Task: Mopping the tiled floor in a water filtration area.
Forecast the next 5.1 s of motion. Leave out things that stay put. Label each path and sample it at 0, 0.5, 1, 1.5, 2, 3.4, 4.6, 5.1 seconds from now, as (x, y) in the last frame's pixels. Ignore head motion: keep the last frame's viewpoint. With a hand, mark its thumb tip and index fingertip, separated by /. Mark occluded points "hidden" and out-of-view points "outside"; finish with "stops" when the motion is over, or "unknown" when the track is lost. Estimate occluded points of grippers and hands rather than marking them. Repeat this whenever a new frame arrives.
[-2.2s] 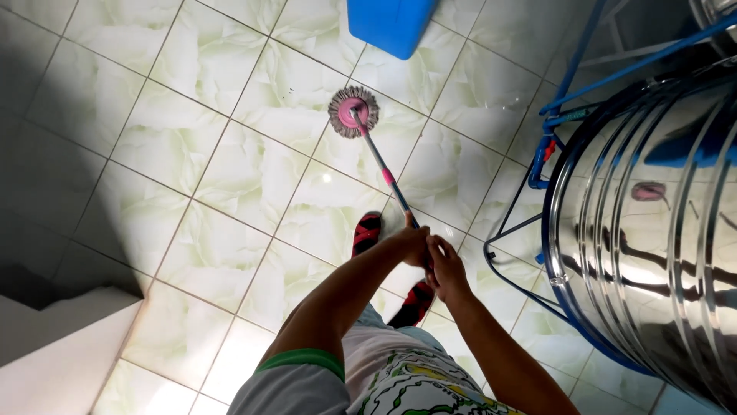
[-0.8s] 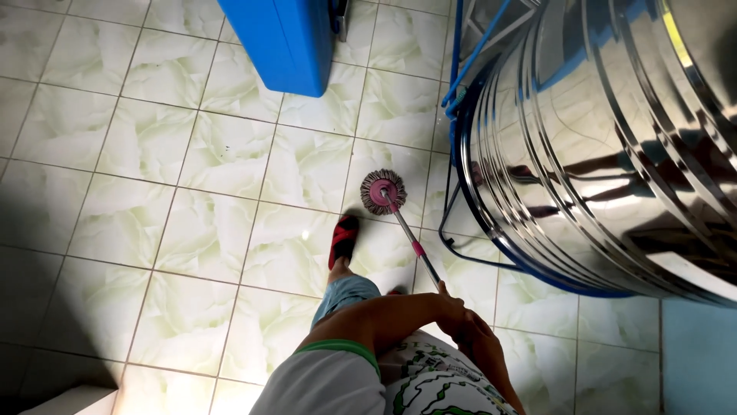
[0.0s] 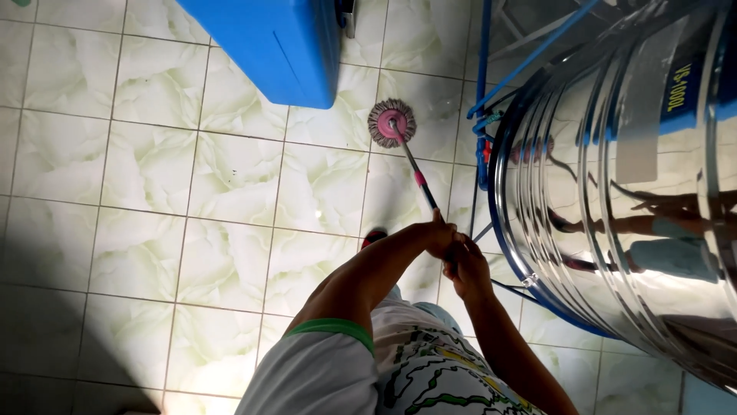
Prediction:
pink spin mop with long handle: (419, 179) (444, 205) (495, 267) (503, 253) (494, 194) (416, 180) (341, 139) (359, 183)
left hand: (453, 261)/(456, 250) (476, 297)/(473, 284) (527, 374)/(539, 361) (533, 353)/(542, 340) (513, 293)/(525, 275) (444, 276)/(457, 268) (374, 239)/(381, 218) (398, 285)/(400, 265)
right hand: (456, 236)/(451, 235) (479, 284)/(478, 274) (544, 379)/(536, 366) (546, 343)/(547, 329) (530, 274)/(528, 263) (464, 264)/(461, 253) (378, 208)/(375, 203) (403, 260)/(399, 249)

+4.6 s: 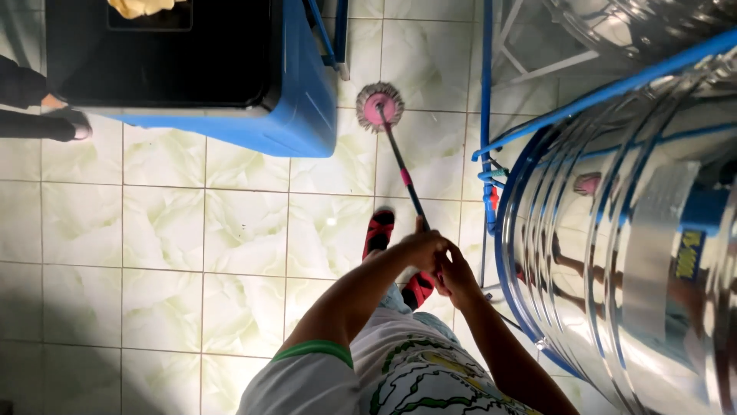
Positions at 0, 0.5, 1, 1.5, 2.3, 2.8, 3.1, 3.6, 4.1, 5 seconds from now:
pink spin mop with long handle: (405, 178) (421, 222) (380, 163) (367, 152) (363, 139) (366, 140) (374, 146) (387, 173) (384, 174) (401, 194)
left hand: (434, 277)/(442, 255) (457, 328)/(460, 306) (411, 248)/(421, 231) (407, 247)/(418, 231) (378, 225)/(384, 216) (375, 209)/(385, 208) (385, 238)/(397, 229) (400, 261)/(425, 254) (402, 250)/(414, 238) (414, 279)/(419, 270)
right hand: (439, 249)/(436, 242) (463, 306)/(460, 294) (418, 223)/(414, 216) (400, 225)/(400, 209) (385, 209)/(386, 197) (383, 199)/(383, 188) (392, 229)/(394, 216) (416, 259)/(417, 247) (410, 240)/(413, 230) (419, 276)/(424, 264)

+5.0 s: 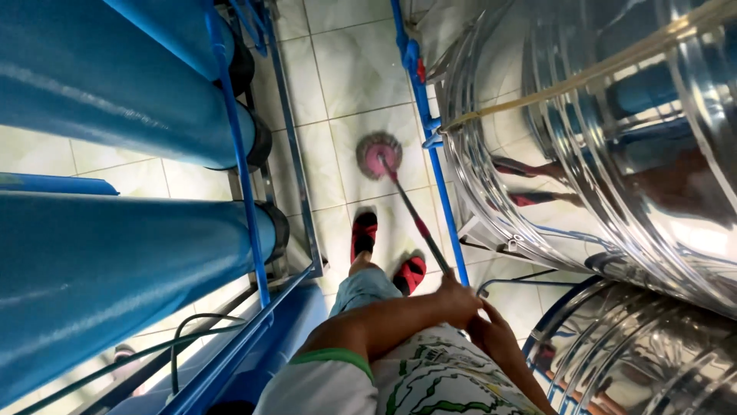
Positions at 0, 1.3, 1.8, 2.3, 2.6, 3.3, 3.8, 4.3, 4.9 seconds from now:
pink spin mop with long handle: (421, 227) (394, 172) (398, 200) (377, 212) (398, 218) (441, 244) (414, 201) (448, 221) (488, 202)
left hand: (468, 320)/(470, 307) (441, 262)/(443, 243) (450, 291)/(456, 279) (443, 279)/(437, 262) (470, 286)/(463, 268) (503, 330)/(504, 315) (468, 274)/(465, 258) (486, 325)/(485, 314) (506, 302)/(508, 289)
right hand: (473, 316)/(473, 298) (446, 255)/(442, 230) (452, 278)/(457, 254) (442, 271)/(434, 249) (472, 278)/(464, 256) (504, 319)/(500, 296) (468, 263)/(461, 239) (488, 325)/(495, 297) (511, 288)/(518, 270)

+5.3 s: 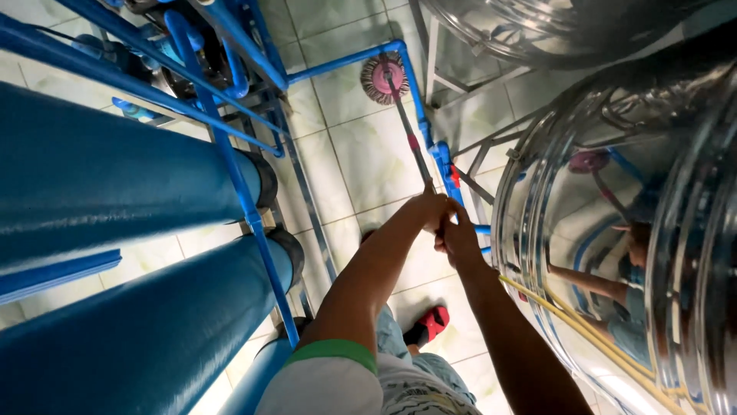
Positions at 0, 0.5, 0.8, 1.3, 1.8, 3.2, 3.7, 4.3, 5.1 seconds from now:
pink spin mop with long handle: (413, 142) (408, 225) (412, 239) (407, 166) (404, 173) (316, 146) (349, 180) (340, 152) (303, 216)
left hand: (440, 236)/(447, 221) (475, 329)/(470, 303) (466, 341)/(472, 323) (438, 254)/(440, 240) (426, 274)/(433, 256) (377, 236)/(377, 211) (390, 276)/(391, 265) (371, 240)/(373, 228) (372, 297)/(376, 282)
right hand: (441, 219)/(446, 203) (476, 313)/(474, 286) (470, 329)/(474, 304) (439, 249)/(442, 221) (426, 273)/(432, 242) (372, 228)/(368, 196) (387, 272)/(394, 248) (372, 235)/(374, 209) (367, 288)/(367, 265)

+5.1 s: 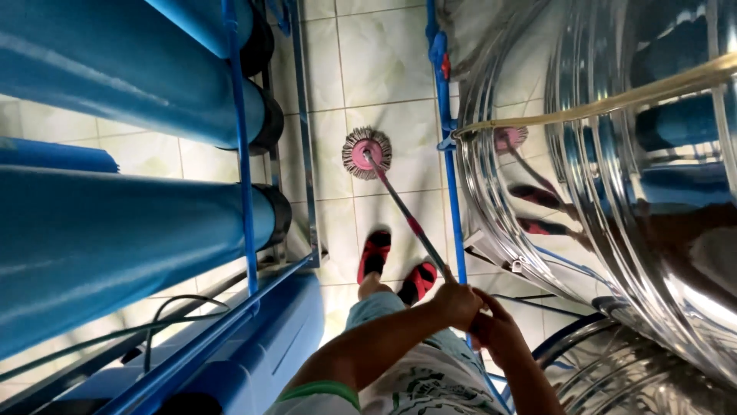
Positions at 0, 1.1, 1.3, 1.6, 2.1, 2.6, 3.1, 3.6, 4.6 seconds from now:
pink spin mop with long handle: (413, 225) (445, 217) (455, 169) (439, 130) (432, 150) (436, 142) (411, 94) (415, 117) (385, 105)
left hand: (471, 327)/(475, 312) (462, 341)/(481, 325) (464, 286)/(470, 271) (444, 241)/(454, 224) (427, 275)/(441, 253) (436, 259)/(456, 242) (421, 208)/(431, 186) (405, 228)/(422, 215) (428, 207)/(426, 185)
right hand: (474, 317)/(473, 292) (477, 330)/(484, 314) (475, 275)/(483, 256) (459, 224)/(468, 204) (438, 261)/(453, 243) (448, 236)/(460, 224) (428, 187)/(437, 165) (418, 210)/(426, 198) (431, 180)/(430, 155)

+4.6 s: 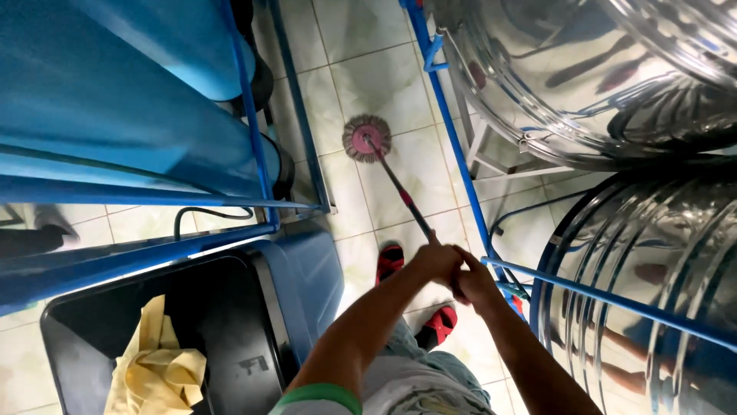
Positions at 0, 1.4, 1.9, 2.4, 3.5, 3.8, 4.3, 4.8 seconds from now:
pink spin mop with long handle: (407, 198) (428, 161) (432, 135) (475, 177) (486, 139) (489, 188) (545, 241) (544, 172)
left hand: (455, 299)/(449, 273) (438, 254)/(449, 241) (438, 230)/(446, 213) (474, 287)/(484, 271) (474, 234)/(483, 225) (488, 293)/(496, 281) (536, 350)/(548, 338) (524, 272)/(536, 263)
right hand: (456, 275)/(453, 247) (446, 237)/(453, 217) (449, 213)/(454, 192) (489, 270)/(498, 255) (487, 215)/(496, 195) (505, 277)/(515, 259) (553, 333)/(568, 322) (542, 255)/(556, 235)

